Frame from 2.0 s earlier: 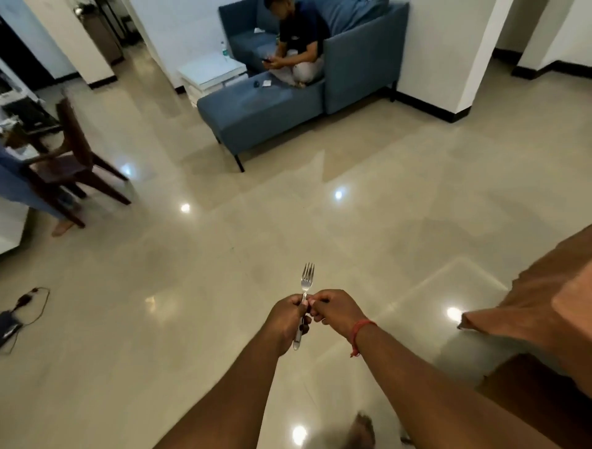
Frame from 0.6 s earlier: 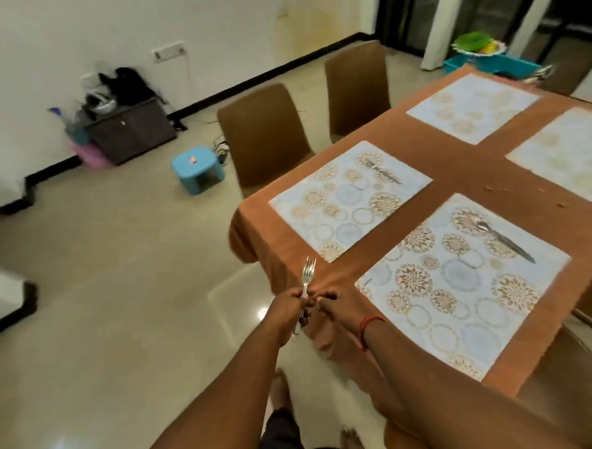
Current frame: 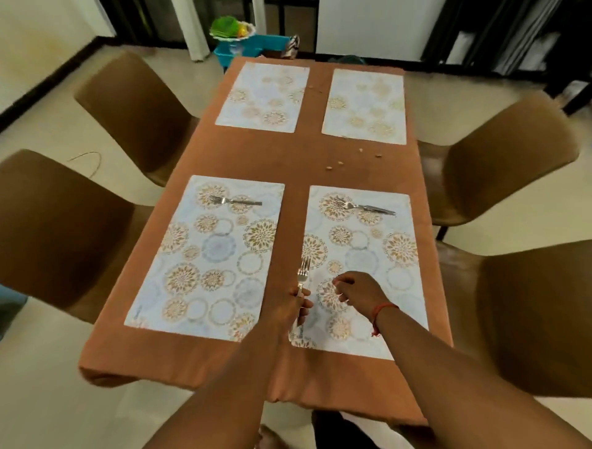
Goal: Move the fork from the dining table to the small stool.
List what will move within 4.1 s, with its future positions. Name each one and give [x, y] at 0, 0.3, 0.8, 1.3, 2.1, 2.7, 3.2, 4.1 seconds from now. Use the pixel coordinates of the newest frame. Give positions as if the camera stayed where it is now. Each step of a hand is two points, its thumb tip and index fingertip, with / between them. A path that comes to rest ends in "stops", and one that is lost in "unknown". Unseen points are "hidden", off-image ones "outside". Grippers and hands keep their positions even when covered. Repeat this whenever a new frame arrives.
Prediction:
silver fork: [302, 292] [302, 273] [296, 263] [276, 262] [163, 245] [180, 243] [203, 254] outside
silver fork: [365, 207] [365, 207] [363, 216] [281, 254] hidden hidden hidden hidden
silver fork: [235, 202] [235, 202] [235, 202] [235, 202] [239, 198] [196, 231] hidden hidden
left hand: [298, 304]/[309, 299] [306, 274]/[313, 272] [298, 263]/[307, 262] [277, 259]/[288, 255] [160, 242]/[171, 242] [181, 242]/[188, 245] [200, 252]/[211, 256] outside
right hand: [339, 286]/[332, 287] [359, 233]/[358, 231] [368, 219]/[368, 210] [281, 243]/[279, 247] [237, 202]/[241, 191] [192, 232]/[190, 232] [207, 248]/[204, 255] outside

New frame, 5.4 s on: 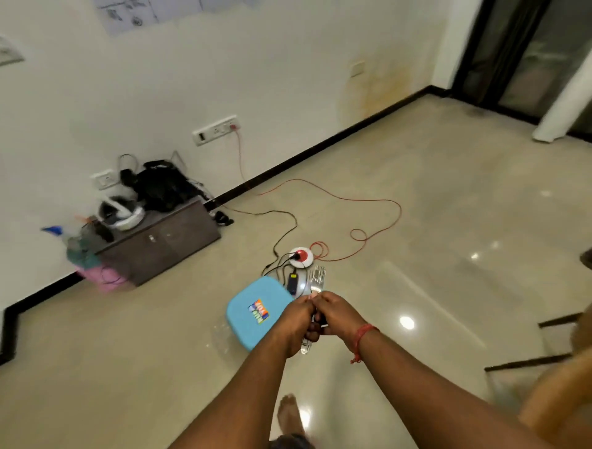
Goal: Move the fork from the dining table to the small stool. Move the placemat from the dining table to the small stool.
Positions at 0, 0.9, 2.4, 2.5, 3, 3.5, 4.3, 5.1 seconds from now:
silver fork: [312, 305] [508, 159] outside outside outside outside outside outside
left hand: [314, 306]/[324, 308] [506, 165]/[509, 169] outside outside outside outside outside outside
right hand: [312, 298]/[309, 307] [513, 163]/[504, 166] outside outside outside outside outside outside

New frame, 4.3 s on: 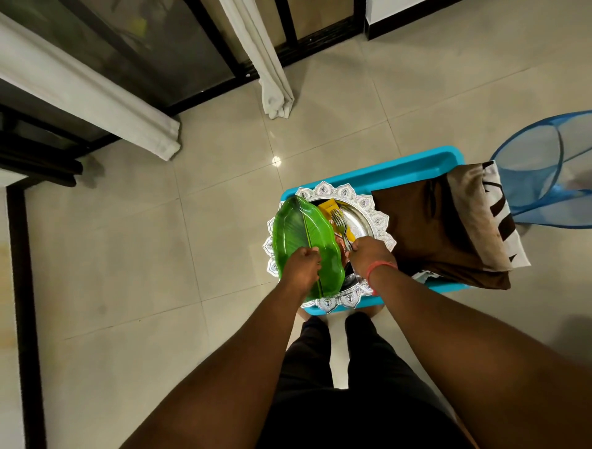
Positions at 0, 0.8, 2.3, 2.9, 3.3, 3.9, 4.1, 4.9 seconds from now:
left hand: [316, 250]/[320, 253] [309, 245]/[308, 255] outside outside outside outside outside outside
right hand: [350, 251]/[356, 255] [363, 259]/[366, 256] outside outside outside outside outside outside

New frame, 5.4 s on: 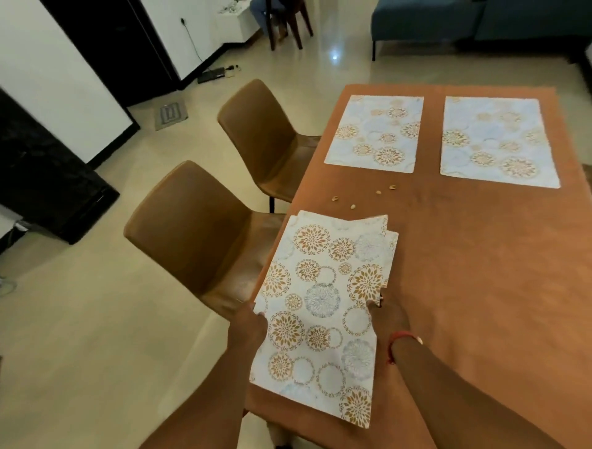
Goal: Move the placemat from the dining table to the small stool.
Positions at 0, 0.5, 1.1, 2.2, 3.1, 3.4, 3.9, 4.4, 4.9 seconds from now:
white floral placemat: [321, 310] [317, 303] [296, 294] [35, 220] [71, 135] [107, 102] [179, 66] [237, 41] [301, 26]
left hand: [258, 313]/[259, 312] [263, 294]/[260, 291] [245, 280]/[248, 288] outside [37, 148]/[44, 152] [79, 110]/[84, 119] [158, 68]/[154, 72] [222, 42]/[218, 42] [286, 24]/[285, 29]
right hand: [371, 300]/[381, 289] [366, 318]/[388, 305] [351, 303]/[353, 306] [87, 214]/[79, 207] [105, 135]/[102, 129] [132, 109]/[129, 103] [198, 78]/[197, 70] [250, 51]/[250, 45] [303, 40]/[306, 33]

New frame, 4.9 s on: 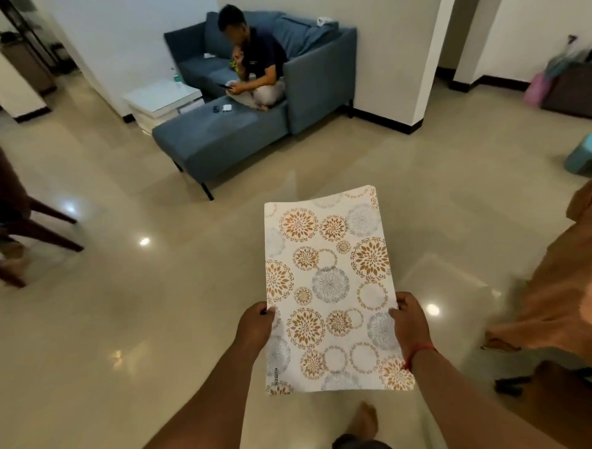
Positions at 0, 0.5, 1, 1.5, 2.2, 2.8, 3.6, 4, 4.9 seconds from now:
white floral placemat: [330, 292] [413, 189] [563, 179] outside outside outside outside outside outside
left hand: [270, 311]/[274, 320] [364, 190]/[368, 192] [506, 158]/[510, 160] outside outside outside outside outside outside
right hand: [391, 318]/[384, 301] [457, 217]/[456, 204] outside outside outside outside outside outside outside

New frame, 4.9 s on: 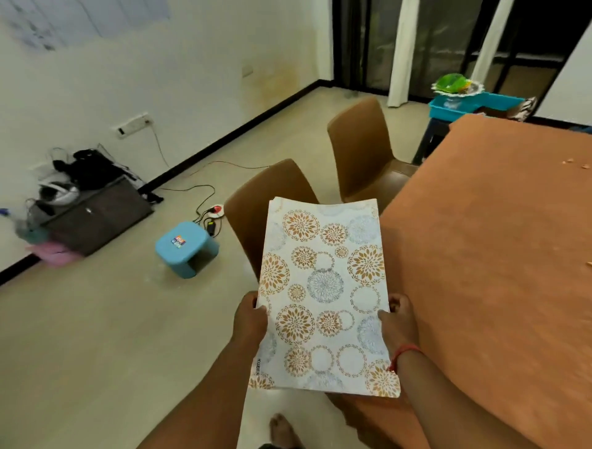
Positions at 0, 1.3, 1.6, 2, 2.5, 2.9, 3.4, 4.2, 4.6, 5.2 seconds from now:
white floral placemat: [324, 293] [130, 189] [164, 159] [226, 133] [289, 101] [340, 74] [402, 66] [450, 69] [454, 81] [453, 86]
left hand: [261, 306]/[265, 296] [90, 210]/[93, 204] [131, 169]/[135, 166] [205, 128]/[202, 132] [269, 95]/[272, 97] [325, 71]/[325, 72] [385, 64]/[382, 67] [428, 71]/[425, 67] [432, 78]/[428, 75] [431, 80]/[425, 82]
right hand: [382, 315]/[382, 300] [159, 178]/[169, 189] [188, 152]/[191, 155] [246, 134]/[254, 135] [306, 101]/[309, 104] [354, 77]/[355, 78] [419, 64]/[421, 67] [470, 67]/[474, 73] [473, 84]/[474, 88] [469, 90]/[477, 95]

